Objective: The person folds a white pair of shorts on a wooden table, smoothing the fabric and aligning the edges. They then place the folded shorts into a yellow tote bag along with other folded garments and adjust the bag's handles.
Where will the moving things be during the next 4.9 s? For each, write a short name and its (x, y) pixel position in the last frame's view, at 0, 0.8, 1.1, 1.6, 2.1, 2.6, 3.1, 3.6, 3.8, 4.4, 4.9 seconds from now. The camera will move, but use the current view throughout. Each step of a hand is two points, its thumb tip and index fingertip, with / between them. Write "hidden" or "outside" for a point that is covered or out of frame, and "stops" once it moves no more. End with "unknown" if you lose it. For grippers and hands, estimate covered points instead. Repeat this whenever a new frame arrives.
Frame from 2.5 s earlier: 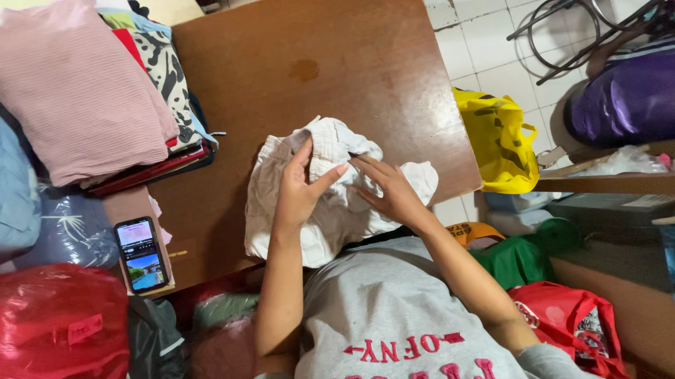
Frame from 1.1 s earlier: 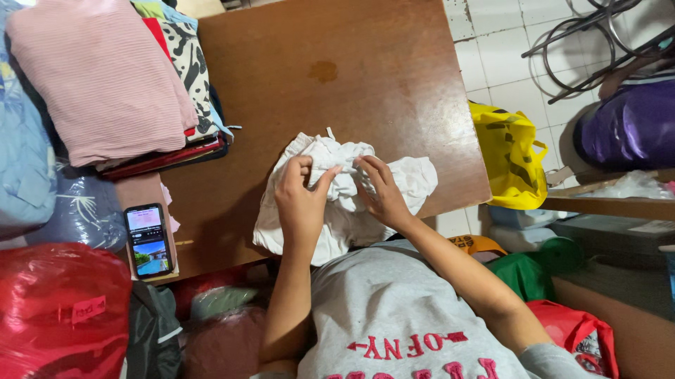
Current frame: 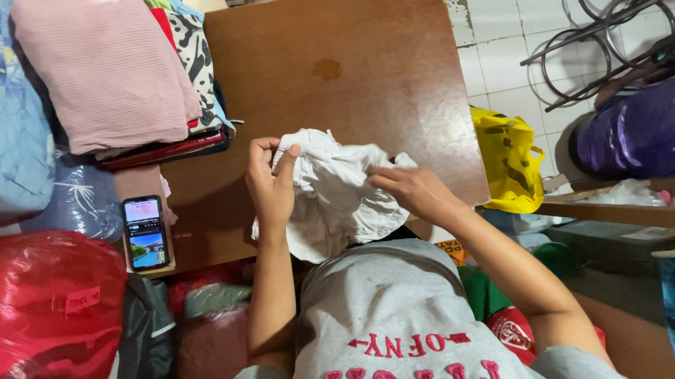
white shorts: (332, 192) (335, 196) (334, 186) (329, 188) (346, 168) (339, 166) (356, 187) (387, 189) (388, 186) (367, 156) (384, 141)
left hand: (296, 146)/(283, 145) (298, 152)/(290, 149) (280, 156)/(271, 153) (271, 152)/(262, 146) (271, 137)/(258, 133) (371, 189)/(368, 178) (326, 161)/(278, 118) (366, 171)/(366, 154) (351, 171)/(355, 160) (230, 127)/(231, 105) (266, 136)/(260, 124)
right hand: (387, 189)/(371, 182) (407, 231)/(380, 224) (387, 186)/(392, 167) (389, 218)/(375, 192) (461, 125)/(458, 111) (381, 198)/(384, 149) (411, 171)/(400, 154) (448, 166)/(449, 160) (475, 147)/(471, 135) (490, 119)/(492, 115) (516, 98)/(517, 94)

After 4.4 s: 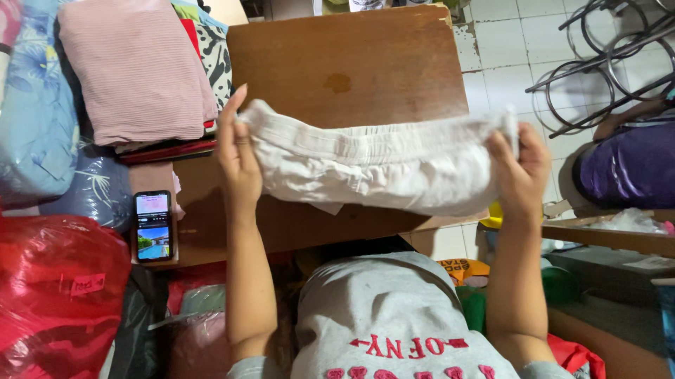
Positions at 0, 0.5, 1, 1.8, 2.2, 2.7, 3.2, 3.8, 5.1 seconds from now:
white shorts: (374, 163) (391, 150) (495, 112) (354, 132) (358, 143) (355, 140) (360, 149) (352, 145) (349, 145)
left hand: (247, 126)/(249, 106) (280, 137)/(275, 126) (377, 236)/(368, 219) (306, 213)/(303, 185) (304, 232)/(302, 217) (323, 156)/(305, 127) (305, 142)/(291, 124) (310, 137)/(297, 114) (285, 215)/(302, 200)
right hand: (494, 137)/(496, 133) (520, 119)/(522, 115) (605, 30)/(626, 14) (382, 199)/(384, 174) (400, 220)/(399, 200) (374, 168)/(376, 144) (418, 112)/(426, 109) (383, 91)/(385, 64) (411, 226)/(407, 201)

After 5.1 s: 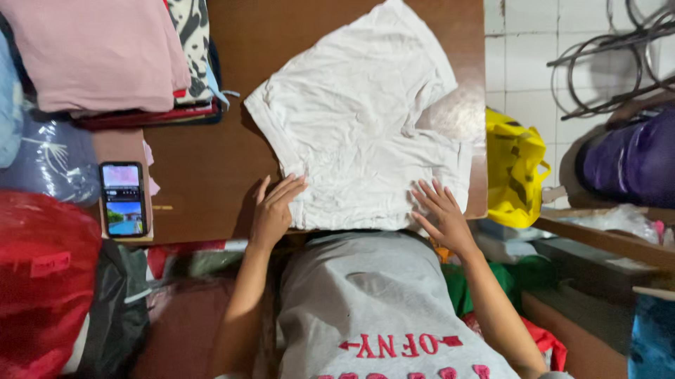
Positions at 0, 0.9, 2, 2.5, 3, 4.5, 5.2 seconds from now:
white shorts: (359, 126) (358, 133) (350, 131) (336, 128) (334, 129) (328, 128) (338, 144)
left hand: (286, 197)/(305, 183) (311, 220)/(316, 197) (252, 157)/(244, 141) (255, 152)/(242, 152) (262, 156)/(235, 139) (302, 157)/(276, 128) (364, 87)/(356, 66)
right hand: (417, 216)/(415, 190) (402, 230)/(413, 197) (450, 92)/(446, 92) (416, 99)/(424, 94) (412, 110)/(427, 89) (402, 126)/(420, 117) (406, 144)/(414, 141)

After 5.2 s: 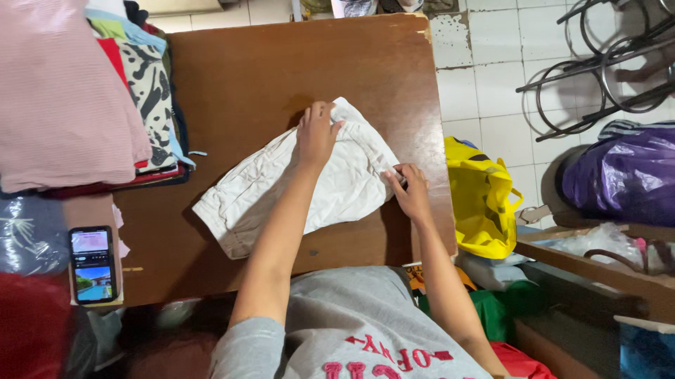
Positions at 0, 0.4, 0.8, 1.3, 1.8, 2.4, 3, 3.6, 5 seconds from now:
white shorts: (322, 179) (318, 174) (319, 170) (286, 169) (302, 169) (283, 181) (274, 182) (307, 159) (343, 183)
left hand: (342, 124)/(333, 106) (337, 85)/(330, 84) (339, 82)/(333, 83) (330, 137)/(329, 118) (296, 160)/(280, 135) (233, 198)/(193, 186) (221, 227)/(208, 218) (293, 179)/(263, 160) (307, 196)/(300, 192)
right hand: (387, 175)/(395, 170) (392, 176)/(400, 178) (395, 168)/(406, 165) (361, 153)/(365, 132) (314, 129)/(311, 104) (303, 153)/(302, 123) (258, 167)/(251, 146) (312, 224)/(336, 177) (360, 188)/(367, 154)

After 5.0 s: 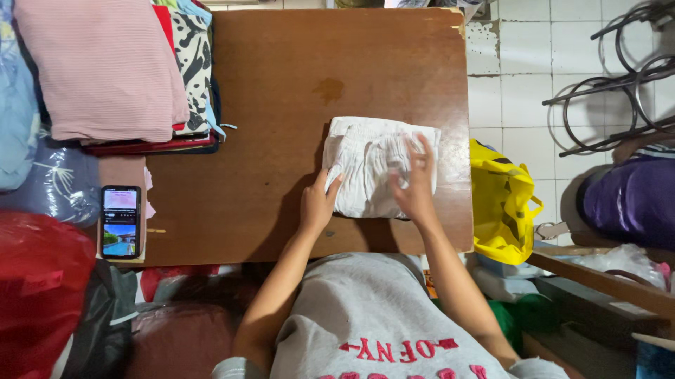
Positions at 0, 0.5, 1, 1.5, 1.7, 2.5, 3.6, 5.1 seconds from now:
white shorts: (378, 168) (380, 172) (379, 180) (382, 177) (381, 175) (363, 165) (378, 161) (378, 164)
left hand: (340, 178)/(332, 175) (340, 171)/(326, 159) (382, 152)/(395, 137) (382, 133)/(385, 130) (380, 127)/(381, 126) (319, 208)/(309, 196) (367, 193)/(330, 158) (354, 170)/(335, 146)
right hand: (395, 174)/(406, 140) (439, 150)/(438, 156) (409, 174)/(426, 155) (410, 167)/(411, 165) (416, 162)/(420, 154) (337, 140)/(344, 124) (331, 159)/(322, 139) (424, 179)/(447, 156)

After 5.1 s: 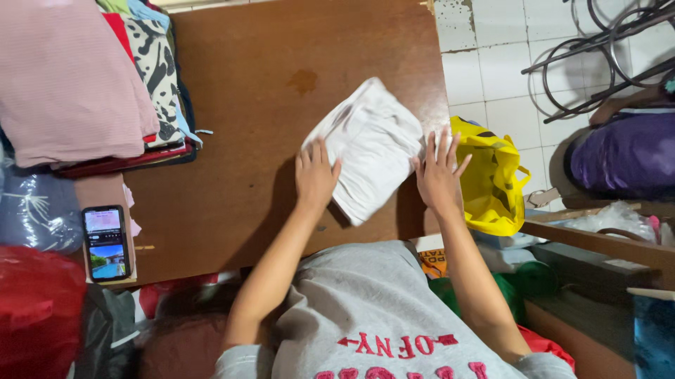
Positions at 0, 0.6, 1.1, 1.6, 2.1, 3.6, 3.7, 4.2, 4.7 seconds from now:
white shorts: (365, 149) (368, 162) (365, 156) (366, 148) (345, 166) (13, 57) (4, 58) stops
left hand: (342, 158)/(319, 135) (364, 155)/(359, 127) (358, 152)/(359, 127) (341, 177)/(304, 155) (319, 192)/(310, 187) outside outside outside (51, 64)/outside
right hand: (413, 159)/(433, 134) (382, 148)/(387, 122) (370, 177)/(377, 152) (385, 189)/(406, 175) (379, 187)/(382, 168) (96, 105)/(101, 63) (71, 89)/(49, 26) (22, 73)/outside (63, 83)/(38, 42)

